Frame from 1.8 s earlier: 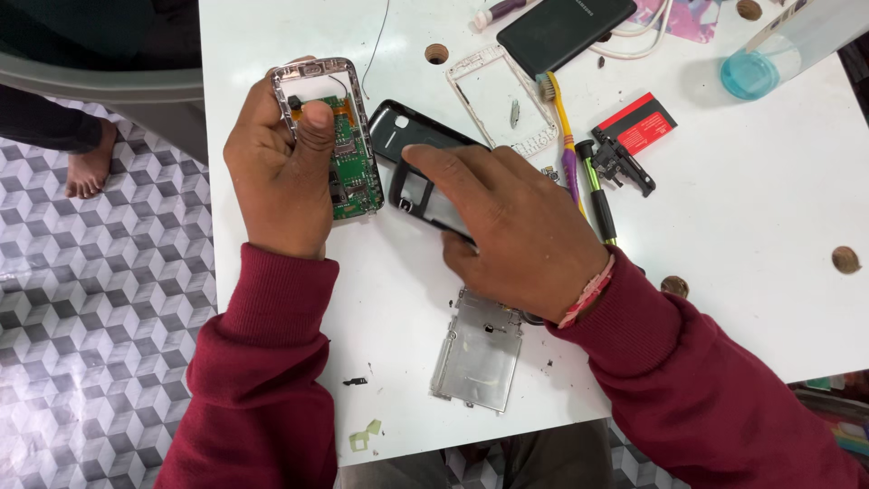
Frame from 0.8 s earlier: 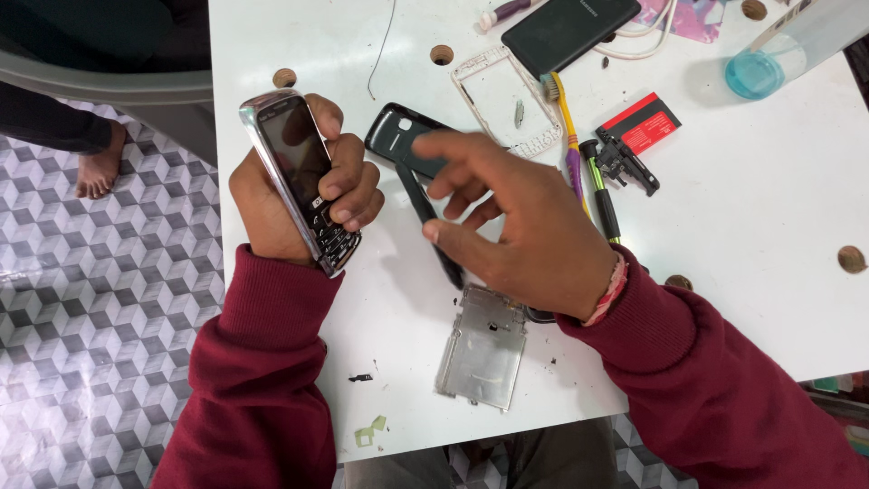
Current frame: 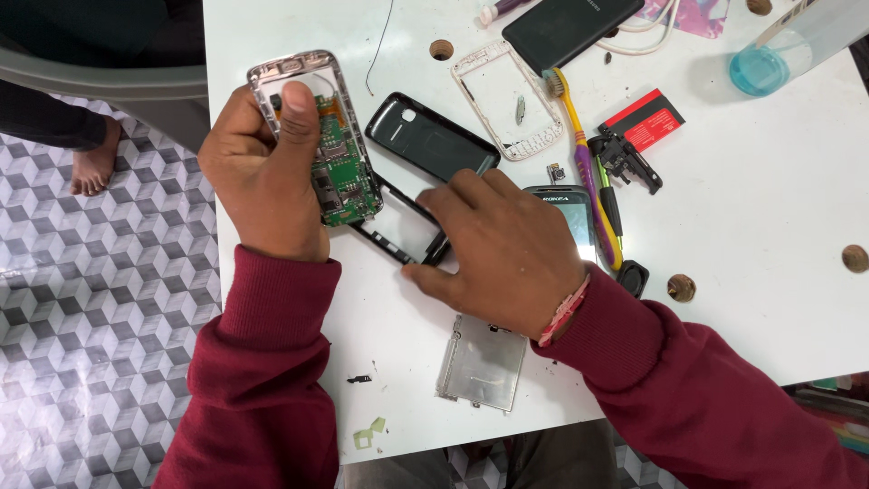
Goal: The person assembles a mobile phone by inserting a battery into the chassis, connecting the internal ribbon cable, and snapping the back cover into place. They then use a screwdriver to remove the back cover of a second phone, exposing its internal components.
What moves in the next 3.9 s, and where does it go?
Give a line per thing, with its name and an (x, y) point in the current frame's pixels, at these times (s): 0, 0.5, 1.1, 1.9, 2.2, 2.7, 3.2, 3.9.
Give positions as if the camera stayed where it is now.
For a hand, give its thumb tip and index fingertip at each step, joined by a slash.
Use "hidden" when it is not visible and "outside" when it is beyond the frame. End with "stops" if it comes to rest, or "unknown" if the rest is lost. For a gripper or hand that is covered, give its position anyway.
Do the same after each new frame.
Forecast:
silver keypad phone chassis with green circuit board: (316, 140) (265, 114) (297, 124) (312, 143) (312, 146) (314, 153) (321, 150) (331, 158)
black phone housing frame: (394, 217) (433, 122) (454, 166) (451, 221) (445, 212) (434, 214) stops
red and black phone battery: (642, 121) (642, 121) (642, 121) (642, 121) (642, 121) (642, 121) (636, 121) (623, 107)
left hand: (291, 88)/(305, 136) (187, 85)/(238, 70) (286, 101)/(266, 60) (289, 112)/(285, 35) (280, 98)/(307, 48) (282, 106)/(317, 59) (302, 130)/(332, 58) (324, 149)/(350, 64)
right hand: (412, 272)/(431, 200) (479, 172)/(488, 162) (473, 189)/(455, 152) (479, 200)/(475, 187) (471, 183)/(483, 173) (684, 79)/(672, 61) (669, 146)/(625, 100) (626, 130)/(641, 91)

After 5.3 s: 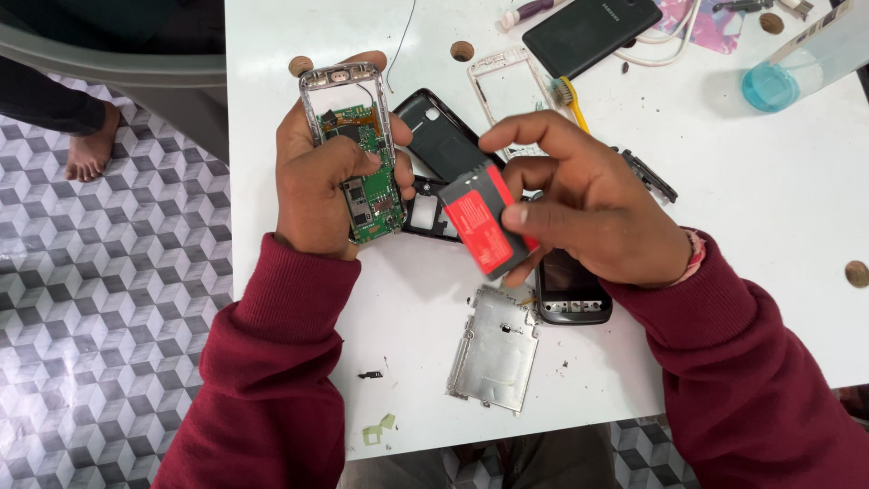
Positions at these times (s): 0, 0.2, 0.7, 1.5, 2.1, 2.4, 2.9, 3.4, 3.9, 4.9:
silver keypad phone chassis with green circuit board: (353, 152) (353, 151) (353, 154) (353, 152) (376, 164) (392, 174) (385, 168) (403, 180) (427, 190) (433, 200)
red and black phone battery: (485, 220) (492, 219) (487, 208) (503, 204) (484, 210) (474, 216) (487, 196) (468, 210) (447, 225) (431, 233)
left hand: (357, 162)/(375, 62) (359, 162)/(376, 61) (362, 164)/(380, 68) (359, 167)/(379, 65) (380, 172)/(406, 74) (387, 168)/(402, 69) (382, 165)/(401, 68) (402, 153)/(435, 89) (426, 162)/(459, 103) (429, 170)/(475, 119)
right hand: (513, 215)/(486, 155) (508, 194)/(497, 162) (508, 219)/(495, 178) (504, 223)/(495, 194) (494, 222)/(506, 169) (487, 222)/(486, 171) (527, 203)/(507, 204) (505, 202)/(515, 154) (482, 222)/(476, 184) (443, 217)/(446, 200)

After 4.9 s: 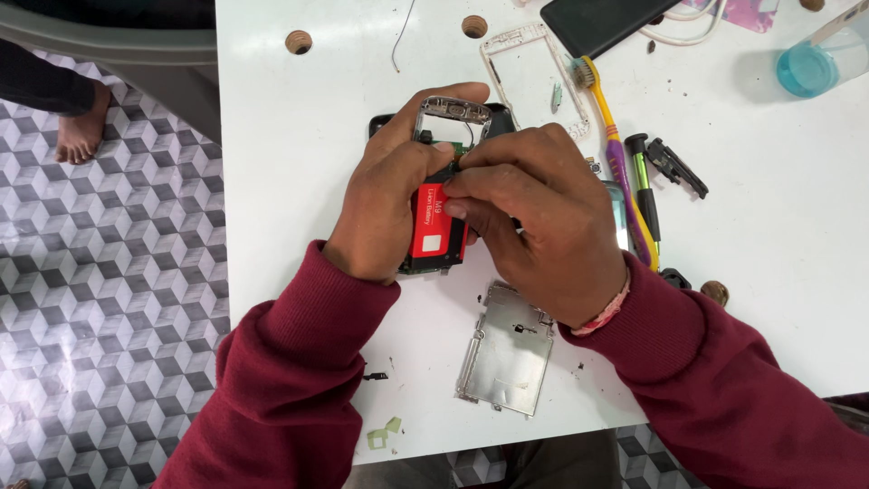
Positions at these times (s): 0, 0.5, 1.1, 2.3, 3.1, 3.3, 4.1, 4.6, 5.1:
silver keypad phone chassis with green circuit board: (439, 185) (435, 182) (340, 131) (375, 155) (381, 159) (383, 157) (395, 160) (409, 171) (413, 169)
black phone housing frame: (482, 213) (482, 213) (482, 213) (431, 169) (425, 152) (438, 142) (423, 160) (417, 171) (421, 167)
red and black phone battery: (437, 221) (434, 219) (370, 173) (392, 191) (398, 196) (399, 198) (410, 196) (419, 201) (423, 197)
left hand: (435, 153)/(484, 97) (423, 188)/(454, 69) (356, 148)/(332, 18) (263, 109)/(372, 65) (281, 102)/(386, 65) (287, 86)/(394, 68) (293, 99)/(414, 72) (313, 106)/(423, 76) (344, 100)/(426, 72)
right hand: (449, 204)/(453, 186) (450, 201)/(460, 183) (522, 188)/(529, 132) (426, 226)/(458, 139) (467, 233)/(452, 149) (509, 197)/(484, 109) (407, 252)/(453, 136) (408, 255)/(441, 148) (407, 245)/(448, 142)

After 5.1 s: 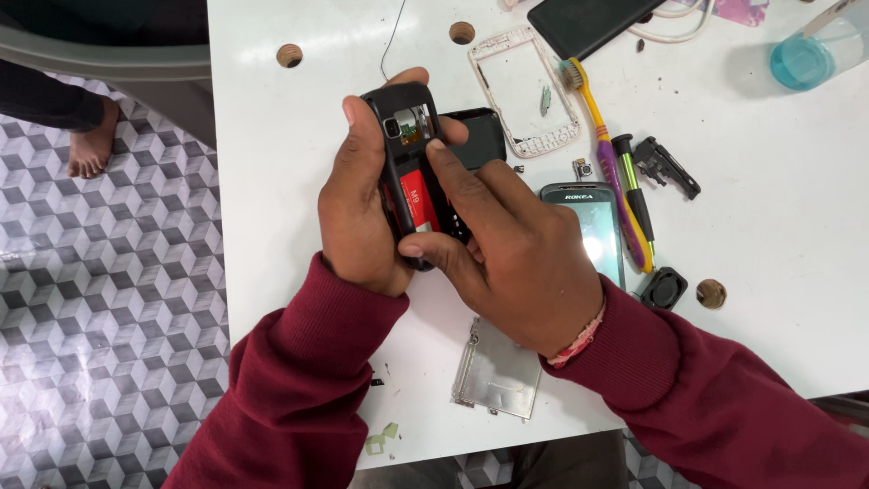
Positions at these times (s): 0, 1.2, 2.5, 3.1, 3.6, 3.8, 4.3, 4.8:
silver keypad phone chassis with green circuit board: (409, 177) (388, 173) (359, 164) (393, 165) (371, 162) (397, 175) (413, 184) (428, 182)
black phone housing frame: (414, 175) (426, 154) (451, 166) (453, 233) stops
red and black phone battery: (418, 204) (437, 188) (402, 156) (463, 182) (524, 214) (508, 228) stops
left hand: (337, 111)/(419, 80) (403, 177)/(362, 63) (356, 112)/(334, 45) (434, 132)/(391, 55) (369, 116)/(361, 41) (407, 140)/(395, 58) (387, 177)/(430, 84) (416, 186)/(436, 61)
right hand: (403, 253)/(441, 148) (450, 218)/(451, 163) (486, 206)/(461, 150) (451, 210)/(459, 135) (527, 165)/(526, 148) (463, 224)/(480, 151) (421, 286)/(424, 178) (443, 254)/(448, 171)

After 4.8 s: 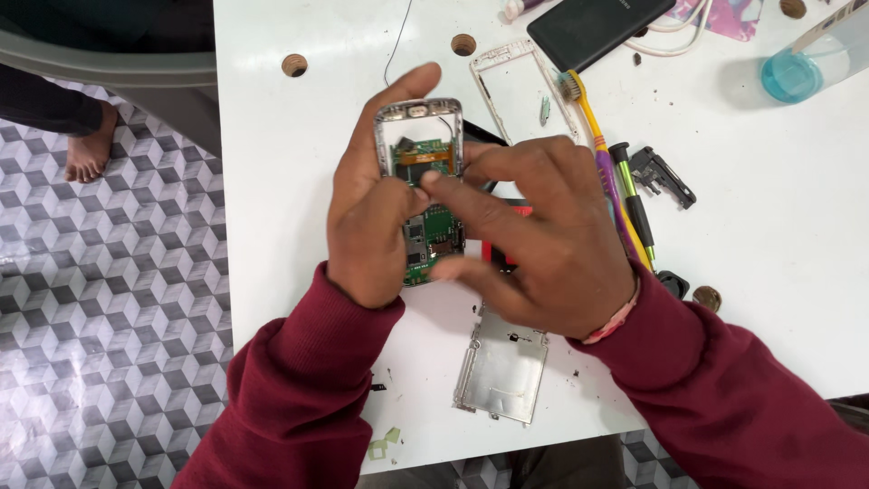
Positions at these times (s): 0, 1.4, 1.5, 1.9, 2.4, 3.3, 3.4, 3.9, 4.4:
silver keypad phone chassis with green circuit board: (424, 190) (399, 186) (406, 185) (345, 160) (358, 161) (385, 180) (387, 181) (390, 187) (395, 188)
black phone housing frame: (448, 241) (448, 241) (448, 241) (418, 206) (433, 134) (381, 176) (383, 178) (387, 187) (393, 188)
left hand: (412, 194)/(431, 70) (367, 164)/(423, 87) (373, 162)/(430, 89) (308, 139)/(338, 60) (311, 124)/(353, 55) (328, 153)/(394, 123) (314, 144)/(384, 92) (308, 118)/(396, 93) (308, 118)/(411, 98)
right hand: (438, 262)/(443, 179) (491, 190)/(499, 161) (479, 223)/(488, 166) (431, 285)/(431, 237) (493, 211)/(471, 202) (416, 276)/(429, 224) (419, 277)/(425, 225) (425, 283)/(422, 241) (442, 273)/(429, 251)

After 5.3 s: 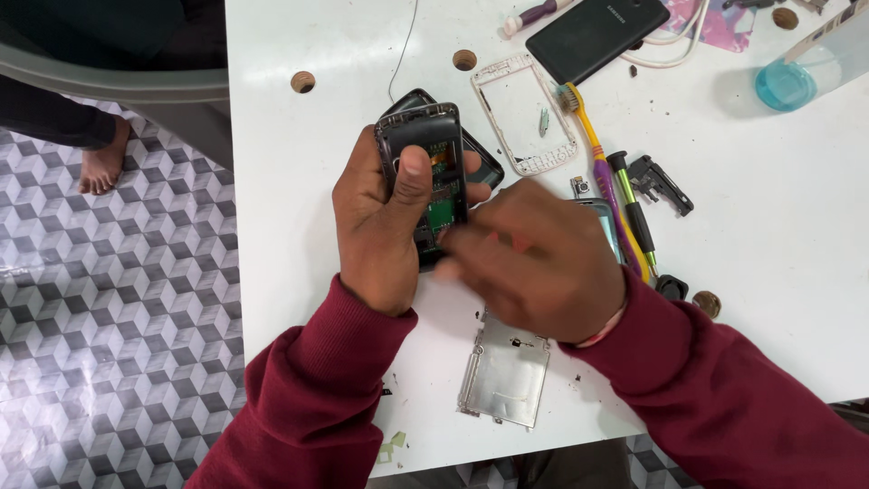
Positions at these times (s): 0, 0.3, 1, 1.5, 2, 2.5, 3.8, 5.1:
silver keypad phone chassis with green circuit board: (424, 186) (470, 210) (475, 216) (483, 221) (487, 223) (486, 218) (415, 147) (508, 141)
black phone housing frame: (425, 187) (470, 213) (476, 216) (483, 221) (486, 223) (486, 218) (419, 146) (506, 141)
left hand: (411, 151)/(439, 139) (473, 195)/(489, 180) (484, 182)/(464, 119) (475, 179)/(475, 135) (482, 188)/(471, 132) (473, 181)/(472, 149) (357, 135)/(353, 112) (455, 172)/(425, 131)
right hand: (446, 264)/(456, 236) (483, 210)/(506, 138) (502, 180)/(506, 137) (498, 182)/(507, 142) (503, 174)/(509, 135) (501, 186)/(504, 141) (483, 208)/(474, 166) (583, 112)/(585, 80)

